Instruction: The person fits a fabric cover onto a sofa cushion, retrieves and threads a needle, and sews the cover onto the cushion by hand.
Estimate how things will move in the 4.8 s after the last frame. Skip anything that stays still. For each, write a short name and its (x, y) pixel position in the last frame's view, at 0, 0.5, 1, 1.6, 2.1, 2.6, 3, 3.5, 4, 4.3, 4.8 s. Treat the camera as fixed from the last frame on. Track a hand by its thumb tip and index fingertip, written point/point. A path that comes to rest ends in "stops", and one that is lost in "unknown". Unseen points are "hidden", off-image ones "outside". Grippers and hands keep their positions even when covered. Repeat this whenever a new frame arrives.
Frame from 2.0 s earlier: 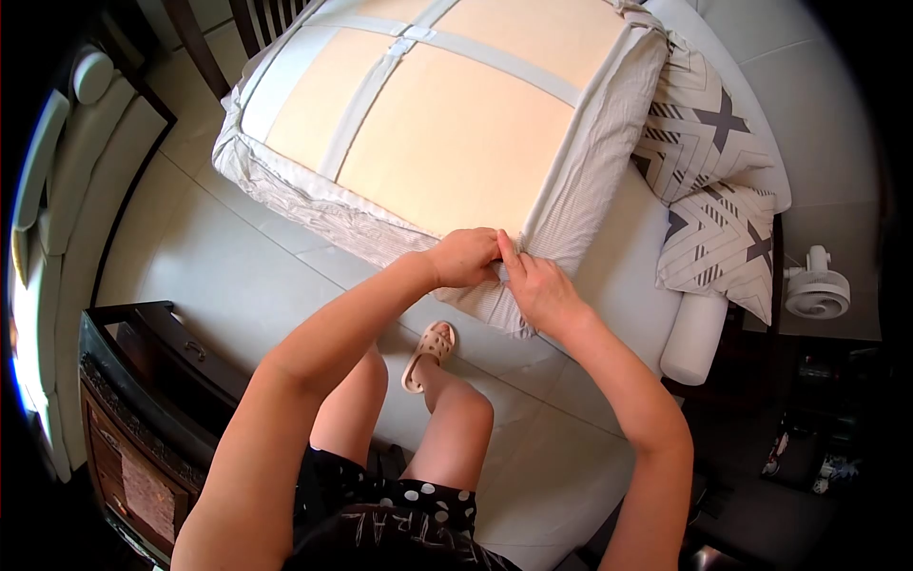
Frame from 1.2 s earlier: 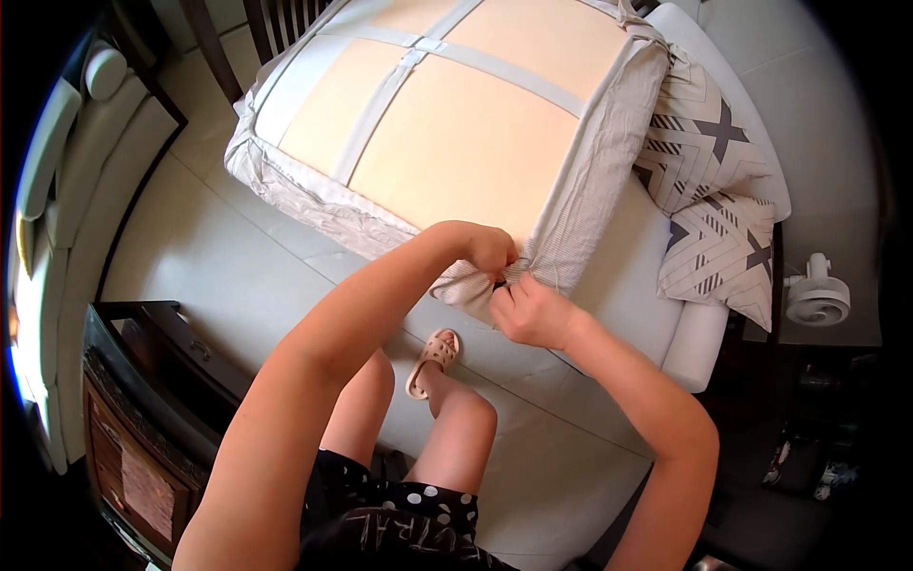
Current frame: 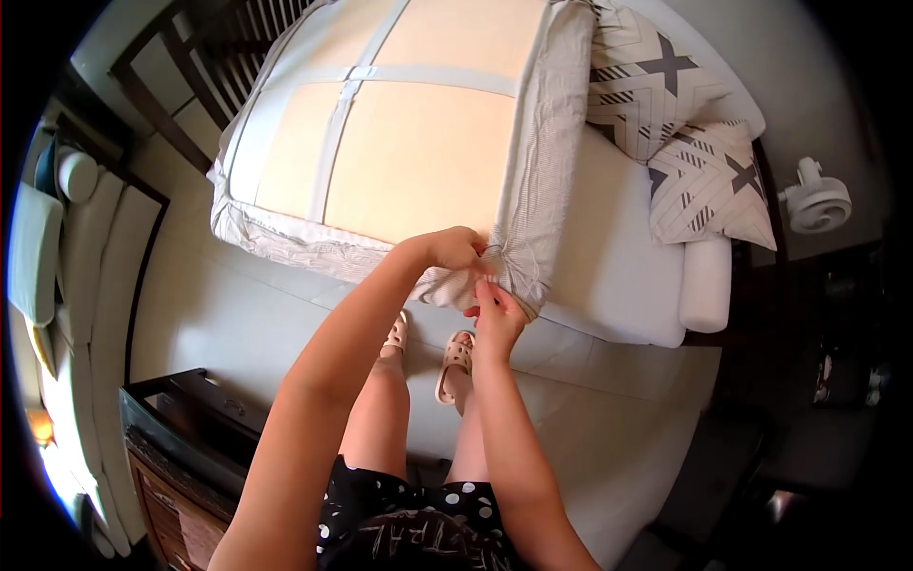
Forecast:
light striped fabric cushion cover: (529, 240) (530, 245) (537, 223) (535, 224) (534, 221) (529, 218) (531, 215) (528, 205) (524, 211) stops
sewing needle with white thread: (482, 281) (483, 287) (498, 243) (496, 244) (494, 245) (492, 247) (490, 244) (479, 244) (479, 253) (477, 255) (473, 284)
left hand: (484, 274)/(477, 267) (488, 265)/(473, 263) (482, 269)/(486, 248) (484, 270)/(490, 247) (483, 271)/(490, 248) (483, 269)/(484, 245) (479, 268)/(483, 242) (480, 270)/(486, 240) (482, 266)/(481, 240) (479, 267)/(480, 240) (477, 291)/(472, 290)
right hand: (482, 284)/(481, 284) (476, 288)/(479, 290) (509, 263)/(516, 244) (495, 279)/(509, 254) (500, 271)/(507, 250) (503, 268)/(504, 253) (504, 265)/(508, 245) (499, 277)/(477, 220) (498, 270)/(470, 227) (499, 268)/(473, 247) (499, 263)/(475, 246)

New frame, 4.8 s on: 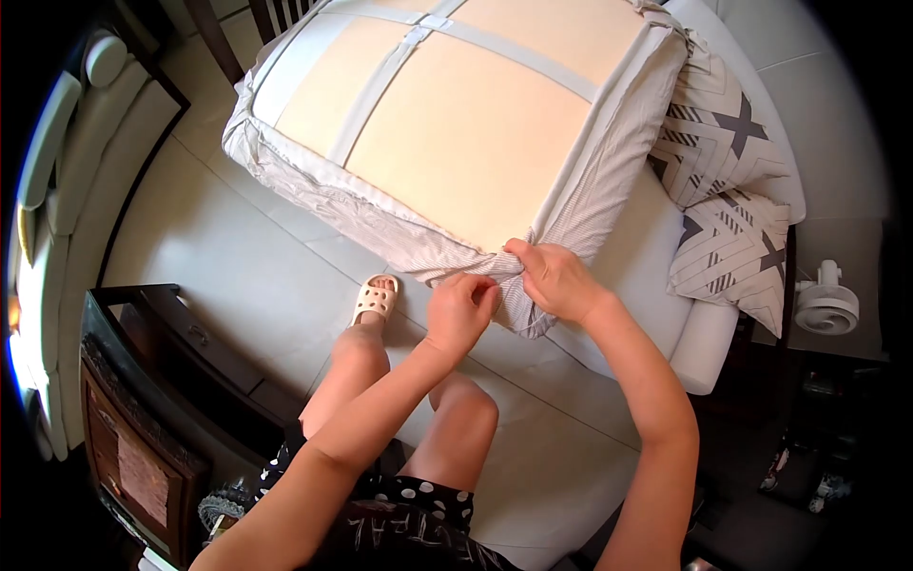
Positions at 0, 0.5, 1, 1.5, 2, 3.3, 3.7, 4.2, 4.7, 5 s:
light striped fabric cushion cover: (573, 228) (577, 221) (535, 299) (584, 227) (584, 227) (572, 235) (569, 237) (551, 262) stops
sewing needle with white thread: (494, 284) hidden hidden hidden hidden (502, 280) (495, 282) (476, 320) (490, 393) (526, 470)
left hand: (496, 293)/(491, 291) (496, 283)/(491, 258) (479, 289)/(483, 273) (487, 277)/(492, 274) (503, 269)/(503, 262) (502, 284)/(500, 281) (493, 288)/(492, 283) (471, 332)/(462, 331) (468, 365)/(489, 363) (486, 459)/(491, 459)
right hand: (530, 270)/(512, 245) (524, 274)/(519, 244) (526, 257)/(521, 242) (530, 278)/(541, 227) (529, 279)/(542, 236) (535, 268)/(539, 263) (534, 268)/(543, 254) (482, 317)/(479, 316) (493, 418)/(497, 414) (543, 480)/(552, 481)

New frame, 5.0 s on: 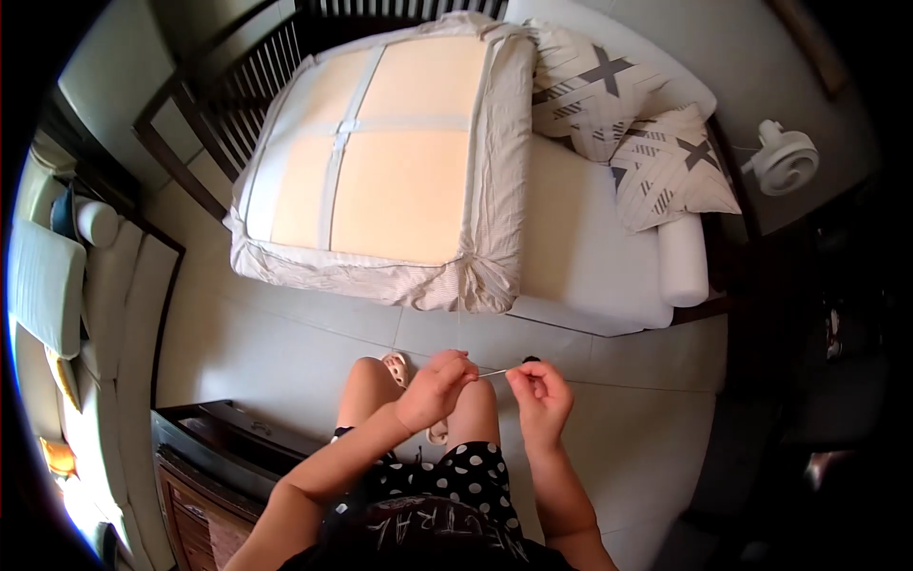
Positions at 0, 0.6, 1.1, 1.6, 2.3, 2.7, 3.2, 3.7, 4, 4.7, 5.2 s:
light striped fabric cushion cover: (492, 254) (492, 254) (492, 254) (497, 216) (502, 210) (501, 226) (499, 234) (495, 236) (499, 236) stops
sewing needle with white thread: (499, 373) (677, 520) (726, 462) (446, 252) (447, 250) (463, 253) (453, 274) (445, 269) (449, 268) (455, 264) (446, 264)
left hand: (472, 376)/(473, 373) (432, 434)/(434, 430) (458, 319)/(456, 298) (431, 257)/(427, 250) (444, 278)/(441, 263) (438, 279)/(441, 271) (430, 280)/(439, 269) (427, 276)/(439, 266) (431, 277)/(442, 269) stops
right hand: (514, 375)/(519, 372) (697, 508)/(698, 511) (723, 455)/(724, 458) (457, 250)/(461, 240) (450, 242)/(459, 240) (463, 256)/(465, 253) (459, 276)/(462, 276) (451, 272)/(453, 273) (457, 269)/(456, 268) (461, 269)/(455, 251) (442, 280)/(445, 243)

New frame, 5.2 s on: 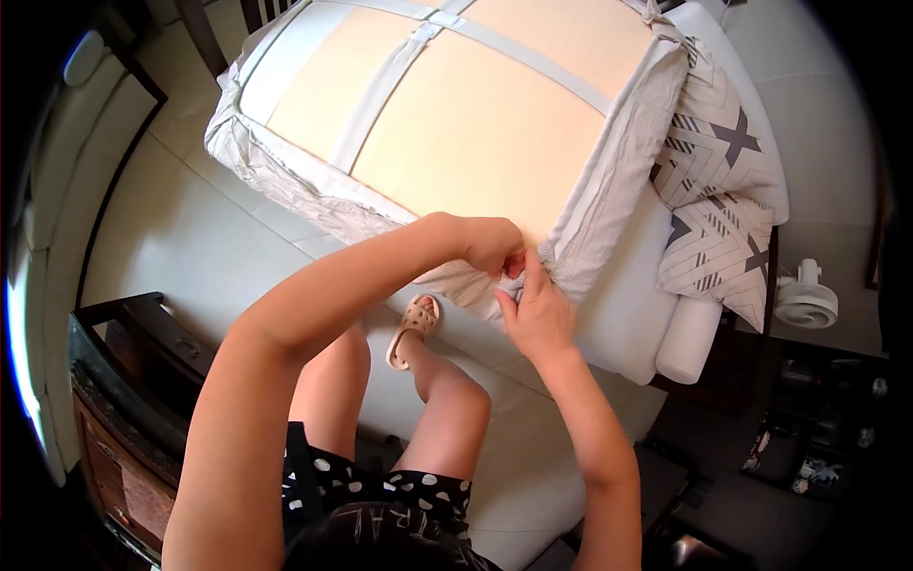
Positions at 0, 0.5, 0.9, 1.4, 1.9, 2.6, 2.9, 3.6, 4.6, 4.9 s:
light striped fabric cushion cover: (579, 253) (576, 256) (582, 246) (578, 252) (567, 268) (567, 276) (568, 277) (570, 258) (583, 242) (578, 257)
sewing needle with white thread: (519, 278) (511, 279) (503, 268) (498, 261) (513, 368) (557, 509) (561, 497) hidden hidden hidden
left hand: (495, 277)/(508, 274) (491, 277)/(506, 274) (489, 275)/(507, 274) (492, 261)/(509, 268) (492, 273)/(505, 273) (493, 268)/(502, 273) (498, 266)/(505, 269) (362, 236)/(356, 213) (446, 255)/(454, 221) (442, 242)/(448, 215)
right hand: (503, 293)/(532, 252) (501, 293)/(521, 256) (502, 292)/(500, 284) (493, 285)/(492, 281) (486, 403)/(482, 394) (572, 532)/(573, 533) (585, 545)/(587, 546) (460, 244)/(466, 237) (501, 252)/(511, 247) (480, 268)/(497, 263)

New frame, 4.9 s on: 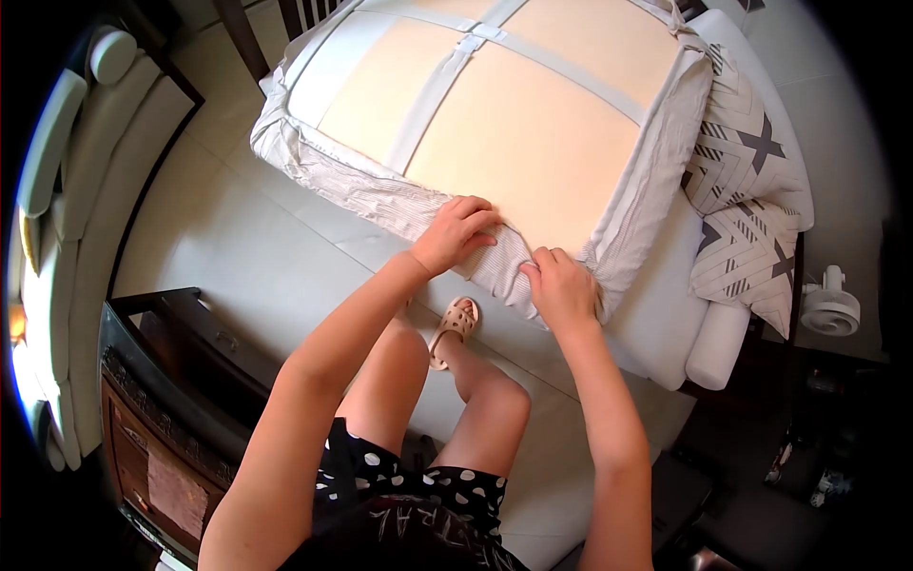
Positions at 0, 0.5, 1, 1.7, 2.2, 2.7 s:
light striped fabric cushion cover: (618, 258) (518, 296) (523, 285) (524, 289) (525, 281) (543, 293)
left hand: (492, 242)/(500, 217) (392, 193)/(388, 183) (395, 178)/(382, 166) (358, 168)/(351, 164) (367, 138)/(364, 135) (513, 273)/(520, 236)
right hand: (528, 268)/(544, 263) (528, 276)/(551, 274) (543, 273)/(566, 270) (546, 275)/(571, 269) (540, 269)/(563, 263) (546, 278)/(565, 276)

